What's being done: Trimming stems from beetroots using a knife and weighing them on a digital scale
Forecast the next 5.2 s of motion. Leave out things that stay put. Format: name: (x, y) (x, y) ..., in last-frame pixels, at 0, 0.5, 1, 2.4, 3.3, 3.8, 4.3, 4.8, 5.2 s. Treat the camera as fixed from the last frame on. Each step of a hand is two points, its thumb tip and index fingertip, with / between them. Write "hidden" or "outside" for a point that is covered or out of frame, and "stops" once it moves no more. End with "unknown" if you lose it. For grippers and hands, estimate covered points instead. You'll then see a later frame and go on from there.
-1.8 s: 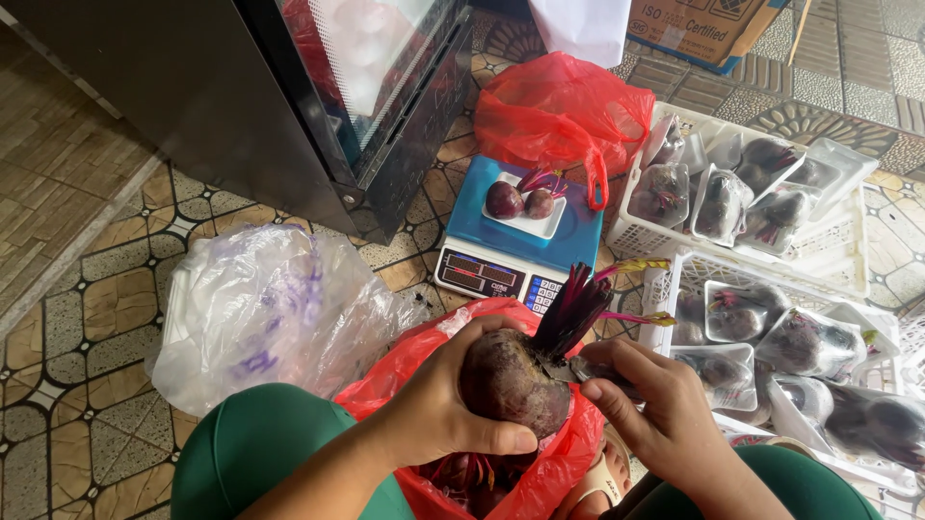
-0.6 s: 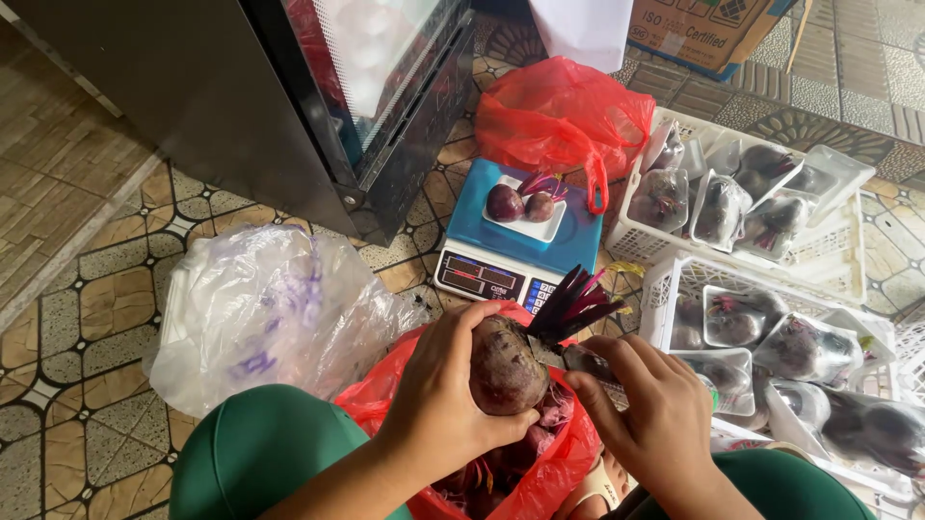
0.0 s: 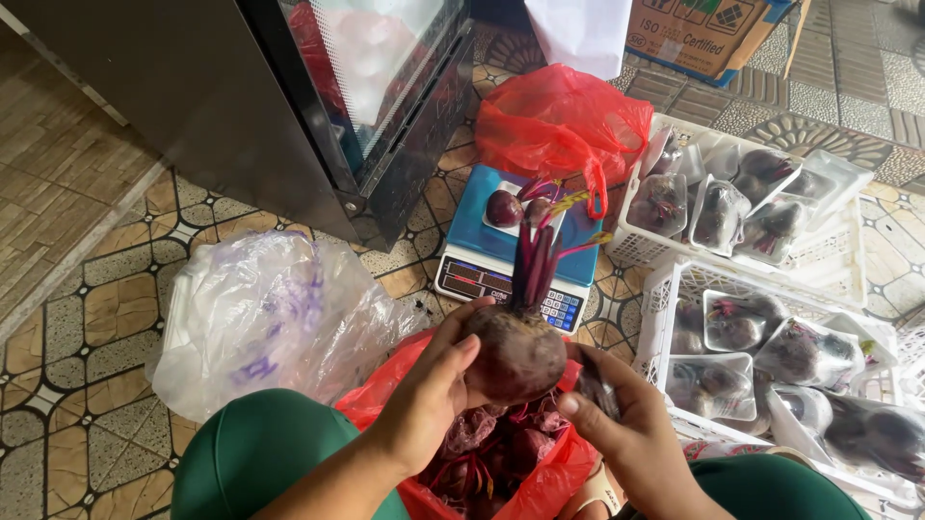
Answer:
large beetroot with stems: (513, 354) (507, 367) (513, 376) (511, 370) (534, 365) (502, 357) (509, 368) stops
utility knife with green end: (600, 393) (601, 391) (599, 380) (590, 374) (620, 393) (591, 390) (587, 387) stops
left hand: (472, 341)/(493, 302) (516, 399)/(522, 329) (550, 430)/(516, 320) (542, 408)/(502, 314) (519, 401)/(494, 297) (538, 405)/(491, 315) (553, 419)/(498, 317) (553, 422)/(503, 321) (548, 419)/(498, 315)
right hand: (562, 400)/(556, 347) (575, 401)/(556, 349) (588, 389)/(584, 378) (570, 385)/(589, 365) (583, 402)/(564, 341) (552, 388)/(536, 361) stops

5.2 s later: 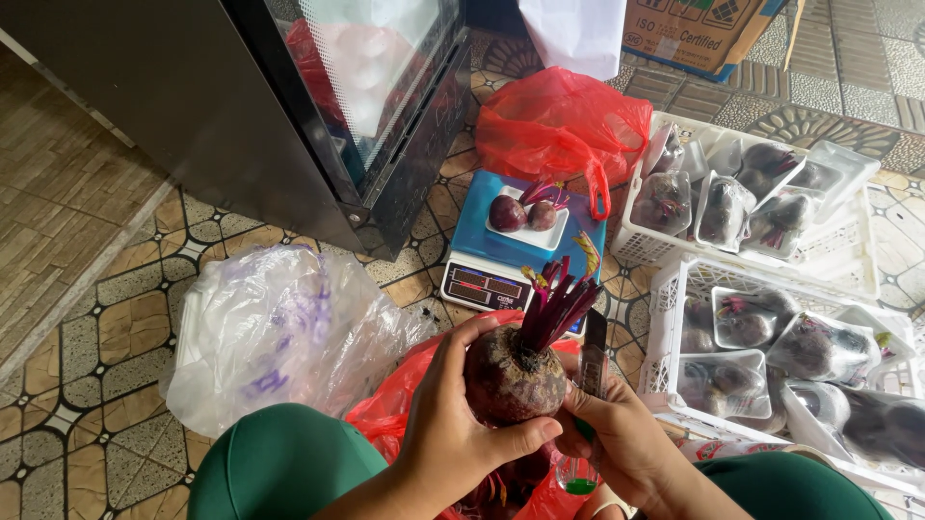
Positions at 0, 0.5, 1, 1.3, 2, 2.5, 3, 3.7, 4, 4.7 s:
large beetroot with stems: (515, 377) (525, 382) (486, 359) (496, 365) (496, 365) (499, 366) (508, 376) stops
utility knife with green end: (590, 390) (597, 391) (616, 367) (583, 387) (581, 391) (580, 392) (582, 391) stops
left hand: (553, 423)/(499, 321) (543, 441)/(508, 323) (532, 404)/(466, 309) (538, 408)/(480, 304) (539, 407)/(482, 307) (544, 407)/(481, 308) (541, 425)/(505, 323) (532, 429)/(504, 322) (538, 428)/(502, 323) (543, 427)/(504, 327)
right hand: (556, 387)/(539, 367) (568, 384)/(567, 363) (622, 345)/(594, 349) (577, 401)/(568, 377) (573, 407)/(566, 384) (566, 406)/(568, 384) (571, 407)/(577, 392) (582, 411)/(577, 393) (575, 410)/(575, 390) (569, 401)/(572, 385)

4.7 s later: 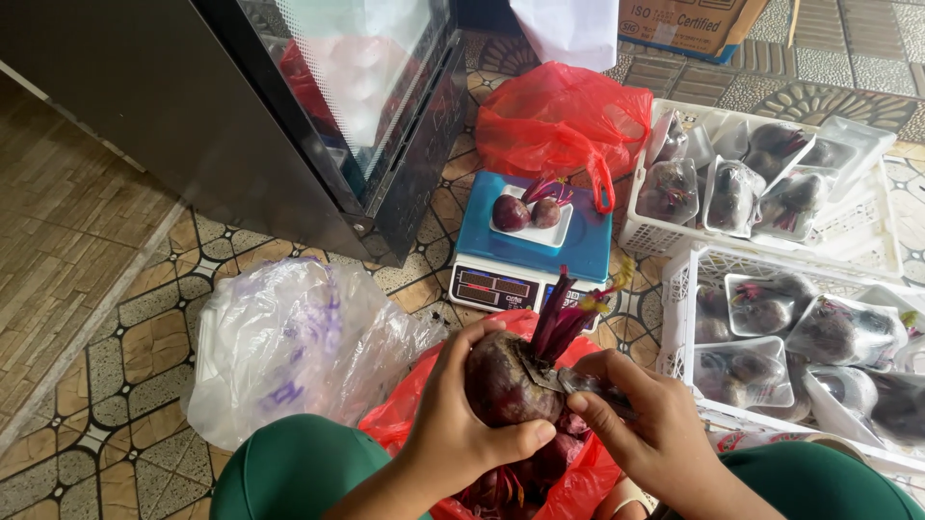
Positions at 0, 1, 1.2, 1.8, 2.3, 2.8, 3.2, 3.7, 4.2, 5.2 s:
large beetroot with stems: (512, 380) (480, 362) (481, 365) (479, 373) (454, 354) (438, 283) (446, 128) (437, 182) (458, 190) (505, 204)
utility knife with green end: (593, 387) (594, 413) (600, 405) (608, 391) (609, 429) (609, 289) (561, 200) (504, 221) (533, 232) (599, 290)
medium dark beetroot: (510, 214) (510, 214) (510, 214) (510, 214) (510, 214) (510, 214) (510, 214) (500, 206) (517, 213) (588, 268)
left hand: (545, 428)/(504, 329) (472, 384)/(491, 315) (478, 391)/(505, 316) (443, 373)/(502, 336) (413, 348)/(474, 315) (417, 265)/(461, 278) (450, 103)/(448, 123) (436, 171)/(438, 171) (463, 178)/(462, 182) (518, 195)/(485, 188)
right hand: (574, 399)/(577, 383) (578, 420)/(595, 414) (583, 415)/(600, 414) (598, 392)/(609, 398) (620, 437)/(610, 426) (609, 307)/(616, 301) (538, 211)/(533, 199) (489, 214)/(480, 208) (516, 225)/(499, 214) (609, 296)/(580, 254)

